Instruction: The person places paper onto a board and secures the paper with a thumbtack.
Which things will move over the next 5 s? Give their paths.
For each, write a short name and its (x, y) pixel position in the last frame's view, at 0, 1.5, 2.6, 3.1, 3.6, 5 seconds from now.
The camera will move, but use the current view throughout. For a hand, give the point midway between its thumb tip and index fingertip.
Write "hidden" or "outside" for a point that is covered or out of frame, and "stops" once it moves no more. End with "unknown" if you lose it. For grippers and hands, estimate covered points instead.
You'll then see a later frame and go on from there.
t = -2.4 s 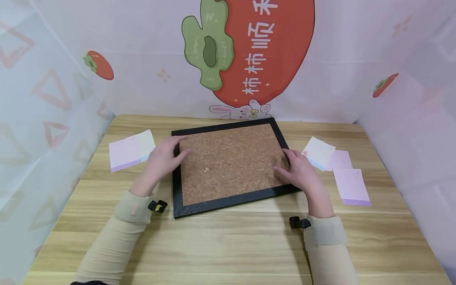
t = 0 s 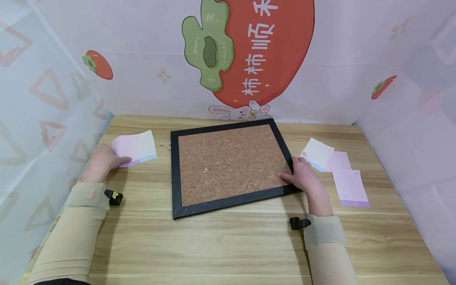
pink note paper with purple stripe: (126, 150) (129, 147) (147, 139) (157, 138) (168, 138) (190, 148)
left hand: (116, 160) (112, 146) (130, 141) (141, 140) (152, 143) (173, 150)

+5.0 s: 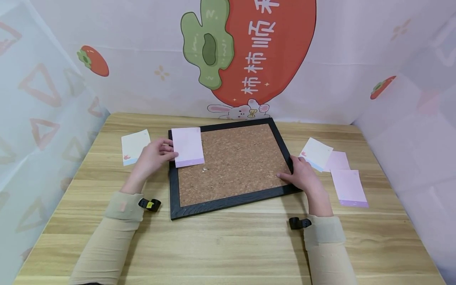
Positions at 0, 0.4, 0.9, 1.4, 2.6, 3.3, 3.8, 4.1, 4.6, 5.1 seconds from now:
left hand: (171, 149) (173, 148) (172, 147) (177, 152) stops
right hand: (282, 165) (282, 166) (282, 165) (282, 165) (282, 165) (281, 165) (281, 165) (279, 164) (242, 158) (207, 161)

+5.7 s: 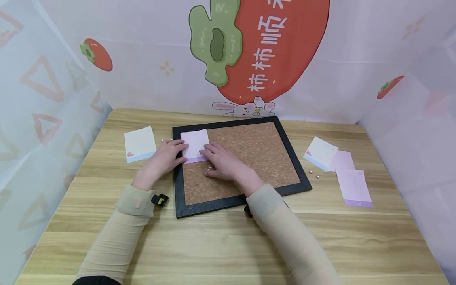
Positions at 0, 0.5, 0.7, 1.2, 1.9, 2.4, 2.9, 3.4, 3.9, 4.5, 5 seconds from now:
small metal thumbtack: (162, 140) (162, 140) (162, 140) (162, 140) hidden hidden (165, 142) (164, 142) (167, 141) (175, 140) (180, 142)
left hand: (183, 152) (181, 149) (172, 143) (158, 140) (162, 140) (161, 141) (161, 141) (158, 142) (161, 140) (170, 141) (175, 143)

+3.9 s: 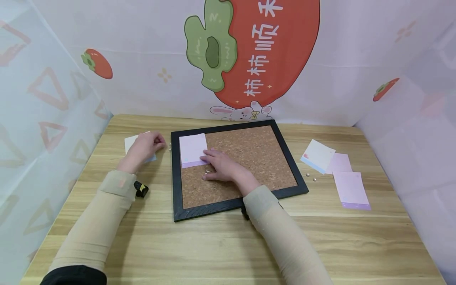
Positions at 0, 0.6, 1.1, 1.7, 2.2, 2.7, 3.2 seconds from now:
small metal thumbtack: (166, 146) (173, 144) (178, 146) (184, 143) (188, 139) (192, 136) (193, 136)
left hand: (159, 144) (169, 145) (173, 147) (179, 143) (184, 138) (188, 136) (189, 136)

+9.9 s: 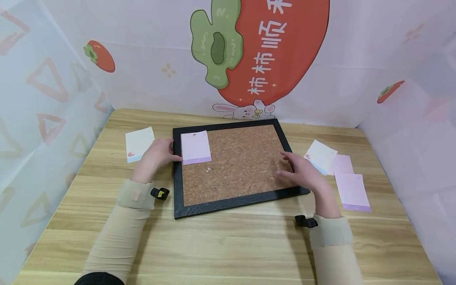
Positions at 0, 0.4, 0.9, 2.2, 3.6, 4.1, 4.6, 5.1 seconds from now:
pink note paper with purple stripe: (353, 192) (353, 192) (353, 192) (350, 192) (345, 180) (336, 172) (327, 169) (319, 167)
right hand: (276, 162) (309, 161) (340, 168) (356, 190) (356, 176) (344, 168) (336, 165) (329, 161)

